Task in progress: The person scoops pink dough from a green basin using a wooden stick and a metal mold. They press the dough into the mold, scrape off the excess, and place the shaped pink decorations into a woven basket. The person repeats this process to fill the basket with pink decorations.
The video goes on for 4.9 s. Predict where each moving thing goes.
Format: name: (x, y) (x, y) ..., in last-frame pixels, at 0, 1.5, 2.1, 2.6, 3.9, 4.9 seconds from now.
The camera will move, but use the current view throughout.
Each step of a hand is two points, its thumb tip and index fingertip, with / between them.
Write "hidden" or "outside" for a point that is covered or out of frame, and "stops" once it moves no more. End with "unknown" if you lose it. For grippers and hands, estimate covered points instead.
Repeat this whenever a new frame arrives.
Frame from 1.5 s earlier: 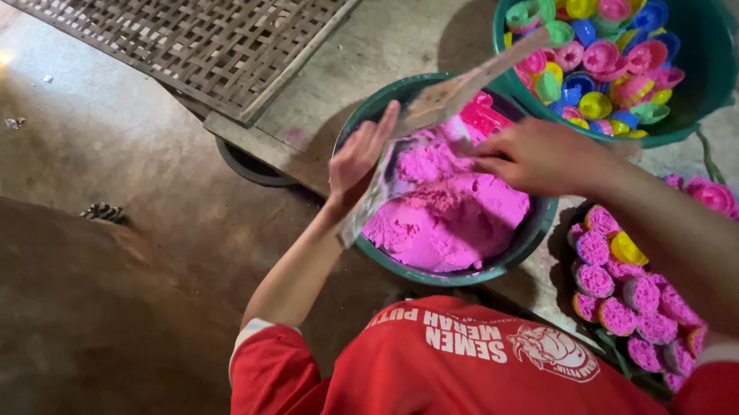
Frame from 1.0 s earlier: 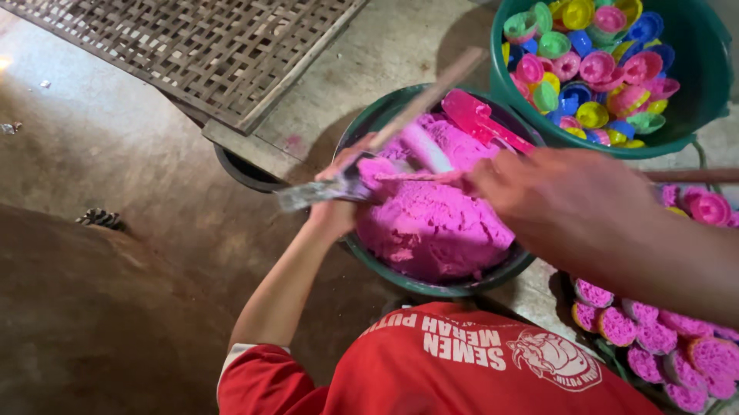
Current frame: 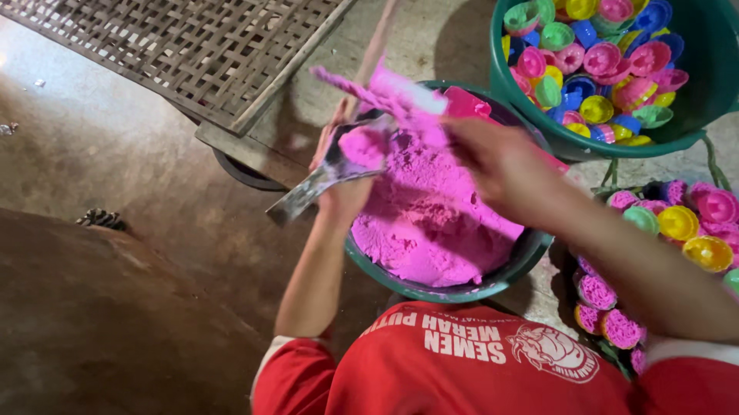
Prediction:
wooden stick: (430, 124) (470, 178) stops
wooden press handle with white plunger: (367, 78) (668, 208) outside outside outside outside
metal mold with brass tube: (350, 159) (529, 258) outside outside outside outside
left hand: (374, 145)/(361, 126) (519, 294)/(545, 260) (721, 377)/outside outside outside (729, 324)/outside
right hand: (452, 153)/(439, 126) (726, 216)/(634, 143) outside outside outside outside

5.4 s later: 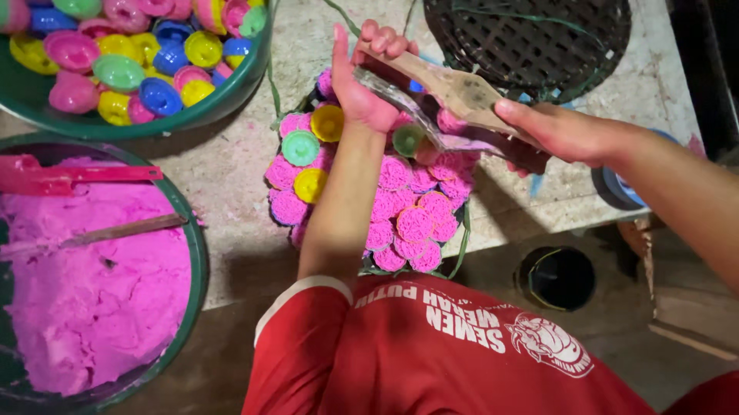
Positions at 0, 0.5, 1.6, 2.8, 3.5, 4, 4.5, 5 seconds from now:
wooden stick: (92, 236) (92, 236) (92, 236) (92, 236) (92, 236) (68, 202) (100, 218) (96, 281)
wooden press handle with white plunger: (468, 95) (442, 102) (448, 84) (422, 212) (385, 376) outside outside outside
metal mold with brass tube: (445, 129) (423, 126) (433, 115) (368, 252) outside outside (12, 342) outside
left hand: (334, 27)/(366, 40) (330, 41)/(353, 59) (340, 18)/(359, 35) (462, 229)/(490, 211) outside/(192, 368) (9, 354)/(20, 347) (48, 302)/outside outside
right hand: (501, 107)/(499, 157) (470, 113)/(485, 141) (480, 92)/(500, 132) (498, 261)/(505, 159) (414, 338)/(401, 304) (118, 201)/(59, 173) (171, 222)/(95, 209) (121, 282)/(93, 276)

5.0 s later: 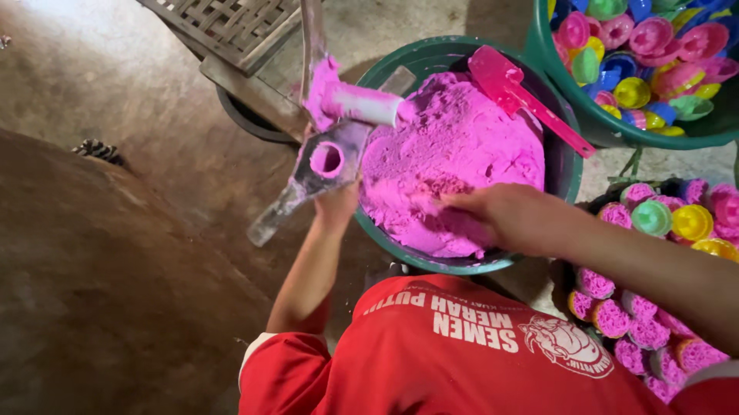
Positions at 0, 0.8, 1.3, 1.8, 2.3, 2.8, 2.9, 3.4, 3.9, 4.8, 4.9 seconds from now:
wooden stick: (439, 202) (631, 176) (518, 158) (666, 118) (658, 161) (464, 115) (441, 146) (436, 152) (512, 71) (426, 114) (426, 114)
wooden press handle with white plunger: (318, 90) (440, 103) (391, 72) (431, 81) (449, 85) (401, 31) (392, 21) (367, 11) (383, 37) (653, 171) outside
metal mold with brass tube: (328, 160) (393, 164) (367, 142) (379, 152) (381, 162) (380, 130) (365, 125) (367, 105) (331, 124) (510, 215) (501, 222)
left hand: (361, 151)/(329, 127) (429, 167)/(426, 116) (392, 137)/(386, 87) (424, 153)/(416, 115) (414, 158)/(415, 119) (408, 114)/(387, 73) (410, 102)/(380, 53) (394, 93)/(382, 60) (345, 165)/(369, 134) (493, 243)/(523, 224) (509, 263)/(523, 240)
right hand: (467, 223)/(444, 199) (525, 190)/(488, 156) (556, 187)/(528, 153) (527, 159)/(505, 127) (536, 182)/(529, 158) (498, 156)/(482, 101) (478, 189)/(460, 143) (459, 181)/(451, 146) (539, 98)/(530, 65) (708, 156)/(666, 61) outside/(705, 111)

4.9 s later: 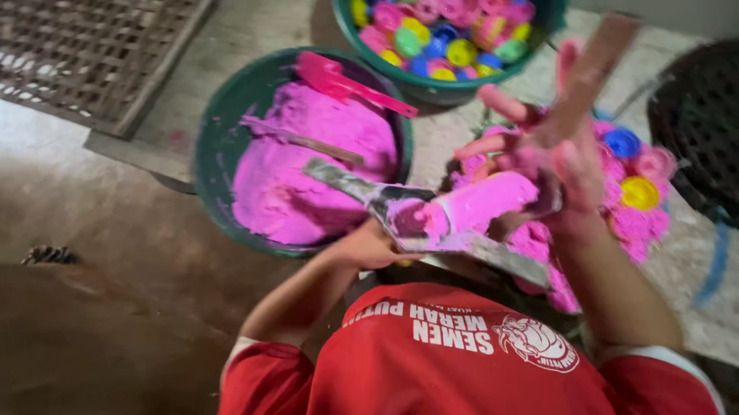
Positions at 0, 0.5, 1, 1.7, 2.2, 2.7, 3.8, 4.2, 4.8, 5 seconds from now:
wooden press handle with white plunger: (543, 167) (618, 257) (664, 228) (677, 221) (609, 198) (583, 195) (577, 181) (583, 172) (631, 169) (651, 178)
metal mold with brass tube: (413, 219) (538, 247) (598, 199) (616, 194) (561, 225) (542, 210) (540, 195) (547, 185) (589, 169) (603, 179)
left hand: (431, 254)/(439, 228) (543, 276)/(570, 242) (520, 196)/(528, 154) (514, 198)/(514, 178) (492, 144)/(518, 128) (470, 136)/(491, 131) (480, 106)/(500, 112) (492, 99)/(518, 103) (498, 211)/(511, 187) (543, 196)/(537, 178)
right hand: (539, 149)/(477, 83) (599, 274)/(620, 206) (602, 295)/(591, 240) (651, 281)/(603, 243) (655, 226)/(615, 246) (618, 217)/(599, 236) (607, 205)/(605, 239) (611, 197)/(593, 205) (661, 205)/(625, 211) (684, 209)/(648, 229)

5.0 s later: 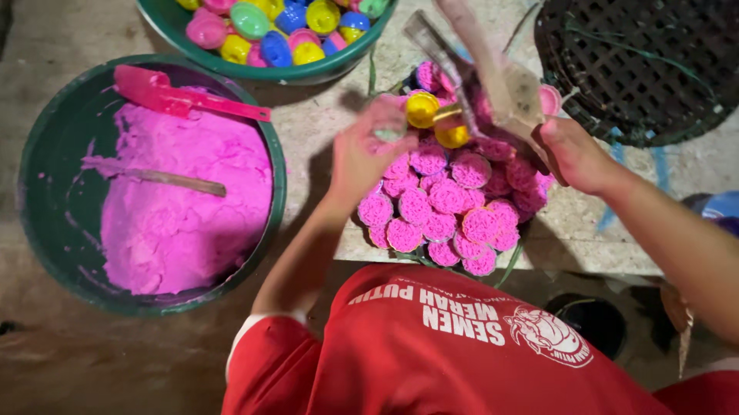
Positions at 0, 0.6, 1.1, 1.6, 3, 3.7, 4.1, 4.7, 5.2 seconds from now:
wooden press handle with white plunger: (515, 95) (627, 96) (618, 113) (509, 116) (503, 101) (505, 100) (538, 65) outside (186, 250)
metal mold with brass tube: (473, 104) (569, 110) (567, 126) (481, 133) (477, 118) (480, 115) (504, 79) (350, 402) (12, 313)
left hand: (412, 140)/(403, 120) (444, 140)/(448, 137) (457, 134)/(460, 122) (414, 22)/(447, 48) (427, 11)/(447, 38) (436, 75)/(438, 89) (400, 137)/(416, 85) (337, 390)/(350, 368) (137, 349)/(155, 320)
right hand: (544, 123)/(520, 146) (663, 138)/(579, 159) (658, 159)/(575, 168) (542, 131)/(527, 153) (540, 119)/(534, 145) (540, 118)/(531, 147) (553, 104)/(540, 123) outside/(426, 363) (216, 163)/(198, 160)

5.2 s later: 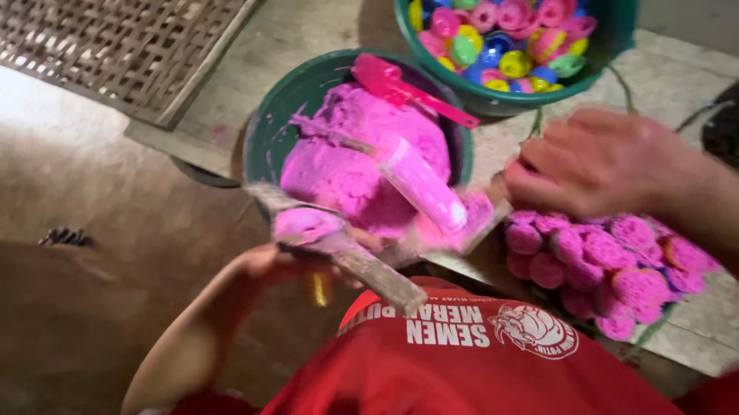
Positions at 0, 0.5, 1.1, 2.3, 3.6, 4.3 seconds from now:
wooden stick: (346, 141) (380, 137) (375, 161) (391, 147) (523, 123) (373, 122)
wooden press handle with white plunger: (462, 231) (239, 126) (266, 128) (278, 102) (359, 117) (302, 71)
metal mold with brass tube: (314, 233) (265, 189) (281, 188) (284, 156) (328, 175) (305, 155)
left hand: (374, 294)/(388, 279) (290, 176)/(287, 171) (300, 167)/(278, 147) (302, 148)/(280, 126) (363, 186)/(358, 161) (328, 132)/(306, 116)
right hand: (520, 176)/(517, 169) (405, 149)/(381, 128) (383, 169)/(373, 164) (410, 156)/(390, 150) (443, 164)/(425, 149) (391, 136)/(369, 104)

